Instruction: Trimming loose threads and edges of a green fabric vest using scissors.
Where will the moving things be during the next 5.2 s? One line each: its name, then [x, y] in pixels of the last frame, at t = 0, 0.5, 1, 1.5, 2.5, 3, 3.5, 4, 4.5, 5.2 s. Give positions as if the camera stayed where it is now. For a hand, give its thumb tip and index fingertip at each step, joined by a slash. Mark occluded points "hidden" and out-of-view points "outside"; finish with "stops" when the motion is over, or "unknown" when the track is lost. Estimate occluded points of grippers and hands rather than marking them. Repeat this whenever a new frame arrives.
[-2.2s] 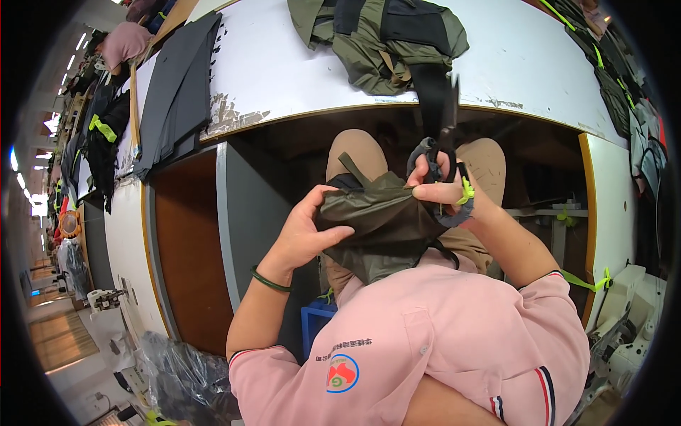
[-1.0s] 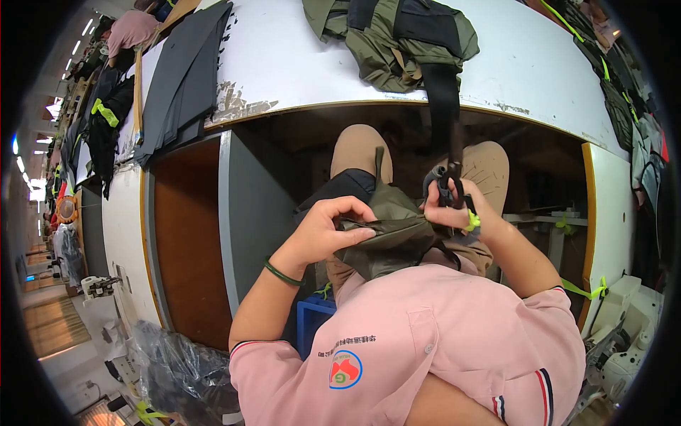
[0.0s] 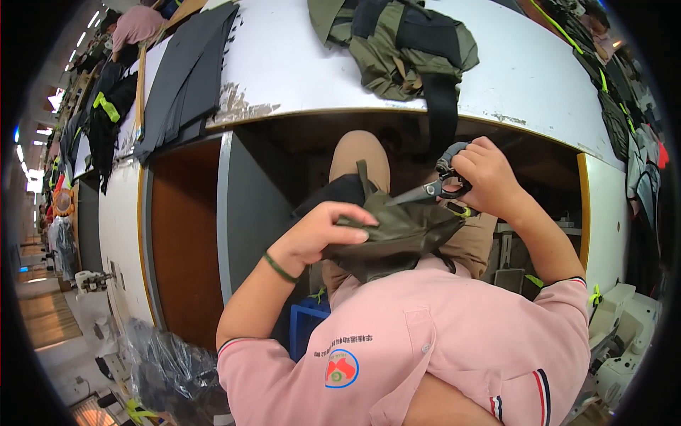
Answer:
large black scissors: [436, 187] [439, 59] [361, 80] [421, 107] [557, 61] [433, 200] [501, 119] [479, 129] [462, 141] [466, 155]
olive green fabric vest: [409, 53] [409, 53] [409, 53] [409, 56] [400, 201] [342, 189] [367, 202] [394, 214] [406, 226] [415, 229]
left hand: [361, 242]/[370, 229] [300, 360]/[303, 357] [307, 320]/[306, 316] [361, 122]/[372, 95] [369, 96]/[379, 108] [245, 118]/[291, 108] [261, 152]/[251, 153] [379, 210]/[376, 203] [388, 215]/[388, 209] [395, 233]/[391, 218]
right hand: [447, 186]/[463, 174] [431, 76]/[445, 71] [374, 89]/[375, 77] [424, 117]/[432, 101] [529, 71]/[537, 66] [408, 227]/[430, 200] [450, 156]/[463, 141] [443, 154]/[449, 145] [445, 173]/[455, 149] [444, 191]/[455, 177]

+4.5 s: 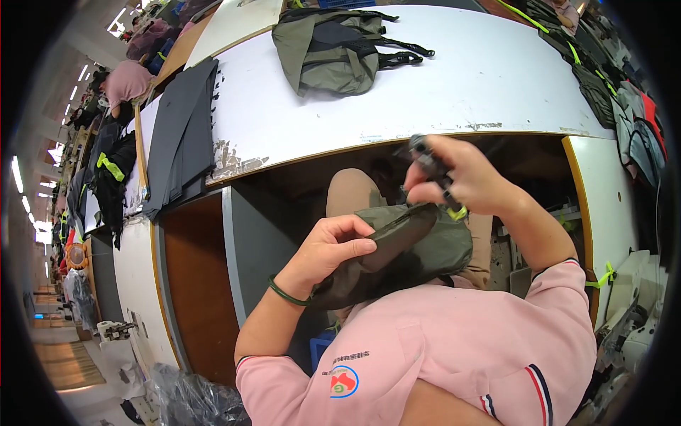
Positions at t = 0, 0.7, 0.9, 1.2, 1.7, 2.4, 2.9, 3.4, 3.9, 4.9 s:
large black scissors: [428, 165] [437, 175] [462, 166] [446, 204] [441, 207] [441, 212] [443, 198] [470, 207] [423, 237] [471, 240]
olive green fabric vest: [399, 250] [407, 251] [411, 246] [410, 249] [410, 250] [410, 251] [409, 248] [382, 232] [379, 228] [387, 244]
left hand: [373, 245]/[373, 239] [383, 260]/[378, 247] [380, 260]/[379, 244] [383, 251]/[382, 235] [390, 252]/[389, 235] [393, 257]/[395, 239] [395, 261]/[393, 246] [370, 271]/[376, 278] [378, 273]/[380, 285] [363, 288]/[365, 292]
right hand: [417, 199]/[423, 174] [422, 214]/[431, 199] [444, 203]/[458, 181] [464, 206]/[470, 174] [468, 199]/[468, 182] [470, 206]/[467, 190] [451, 222]/[458, 199] [492, 201]/[493, 186] [436, 257]/[436, 231] [487, 254]/[495, 222]

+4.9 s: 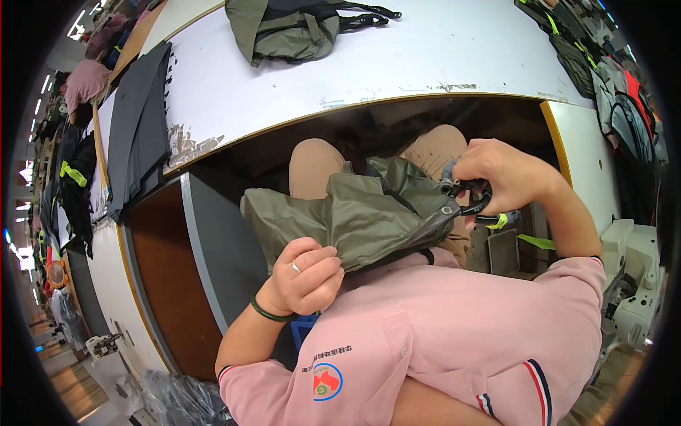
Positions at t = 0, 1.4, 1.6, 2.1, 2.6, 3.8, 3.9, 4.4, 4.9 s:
large black scissors: [451, 208] [452, 208] [435, 207] [466, 180] [463, 214] [442, 210] [434, 212] [428, 211] [424, 198]
left hand: [335, 269]/[337, 274] [334, 270]/[336, 277] [344, 265]/[346, 270] [341, 264]/[342, 270] [340, 270]/[340, 276] [345, 268]/[344, 270] [347, 264]/[348, 267] [354, 255]/[353, 261] [355, 248]/[354, 249]
right hand: [469, 222]/[477, 188] [466, 225]/[470, 195] [432, 247]/[433, 214] [458, 208]/[466, 188] [486, 232]/[496, 200] [464, 211]/[473, 187] [456, 206]/[464, 184] [449, 187]/[458, 177] [435, 199]/[444, 181]

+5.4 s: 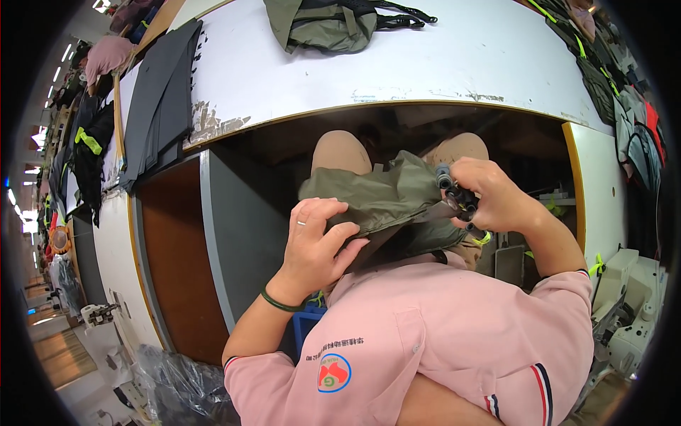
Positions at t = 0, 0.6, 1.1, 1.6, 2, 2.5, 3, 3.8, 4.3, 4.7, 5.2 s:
large black scissors: [458, 198] [451, 216] [435, 196] [423, 205] [424, 197] [435, 196] [443, 206] [444, 178] [445, 192] [427, 205] [431, 198]
olive green fabric vest: [383, 208] [382, 210] [382, 211] [378, 212] [379, 212] [380, 218] [380, 217] [387, 229] [388, 222] [391, 215] [394, 216]
left hand: [360, 241]/[353, 231] [356, 233]/[358, 233] [359, 243]/[358, 250] [362, 244]/[360, 250] [362, 244]/[359, 250] [353, 248]/[351, 234] [341, 235]/[342, 230] [330, 220]/[331, 222] [351, 242]/[340, 236] [354, 244]/[354, 239] [354, 241]/[352, 238]
right hand: [454, 211]/[459, 195] [460, 216]/[467, 200] [458, 172]/[464, 162] [443, 180]/[450, 169] [438, 186]/[451, 170] [430, 214]/[441, 197] [441, 221]/[454, 204] [438, 210]/[449, 201] [438, 203]/[453, 190] [451, 199]/[458, 180] [455, 192]/[462, 172]

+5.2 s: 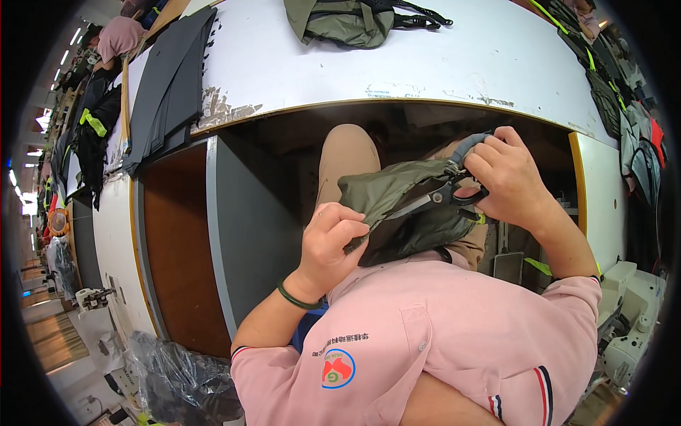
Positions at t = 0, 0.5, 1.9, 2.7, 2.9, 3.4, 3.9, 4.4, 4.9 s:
large black scissors: [443, 195] [446, 188] [440, 201] [384, 46] [336, 49] [383, 4] [553, 45] [475, 137] [420, 149]
olive green fabric vest: [404, 211] [405, 208] [397, 207] [298, 278] hidden hidden hidden hidden [335, 385]
olive green fabric vest: [340, 20] [340, 20] [340, 20] [340, 20] [332, 4] outside [427, 80] [366, 138] [376, 149]
left hand: [363, 234]/[362, 230] [366, 238]/[368, 233] [369, 243]/[372, 237] [277, 345]/[277, 335] [265, 342]/[265, 333] [271, 238]/[269, 229] [336, 46]/[338, 42] [291, 217]/[294, 215] [331, 222]/[334, 217]
right hand: [466, 191]/[475, 171] [471, 184]/[478, 166] [469, 194]/[473, 183] [379, 54]/[387, 44] [329, 53]/[338, 40] [378, 13]/[381, 1] [511, 64]/[526, 55] [460, 180]/[457, 155] [410, 149]/[409, 137]

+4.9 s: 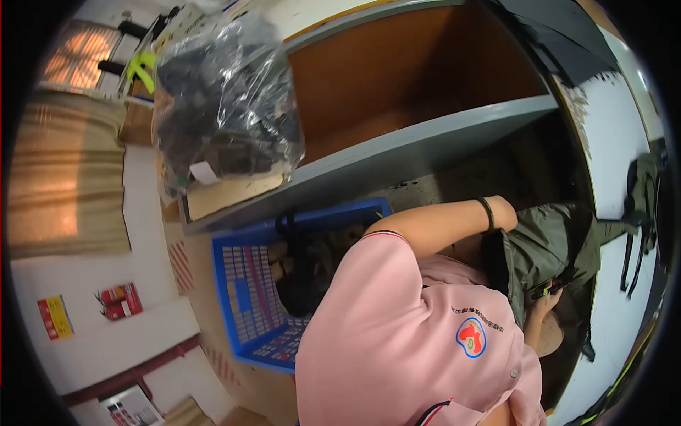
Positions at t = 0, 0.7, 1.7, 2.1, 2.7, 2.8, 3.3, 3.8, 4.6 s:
large black scissors: [549, 290] [545, 291] [581, 328] [599, 335] [588, 333] [600, 328] [575, 343] [571, 339] [567, 337]
olive green fabric vest: [548, 250] [517, 245] [554, 249] [573, 273] [561, 285] [559, 288] [555, 287] stops
left hand: [499, 229]/[500, 229] [543, 200]/[547, 183] [575, 159]/[573, 169] [589, 273]/[596, 279] [579, 300]/[579, 293] [573, 298]/[576, 289] [570, 295]/[573, 288] [569, 299]/[572, 292] [564, 301]/[569, 295]
right hand: [549, 280]/[557, 277] [549, 277]/[546, 283] [577, 311]/[578, 316] [594, 320]/[593, 323] [580, 324]/[588, 325] [584, 325]/[588, 325] [557, 361]/[576, 361] [555, 359]/[572, 357] [552, 359]/[568, 360]

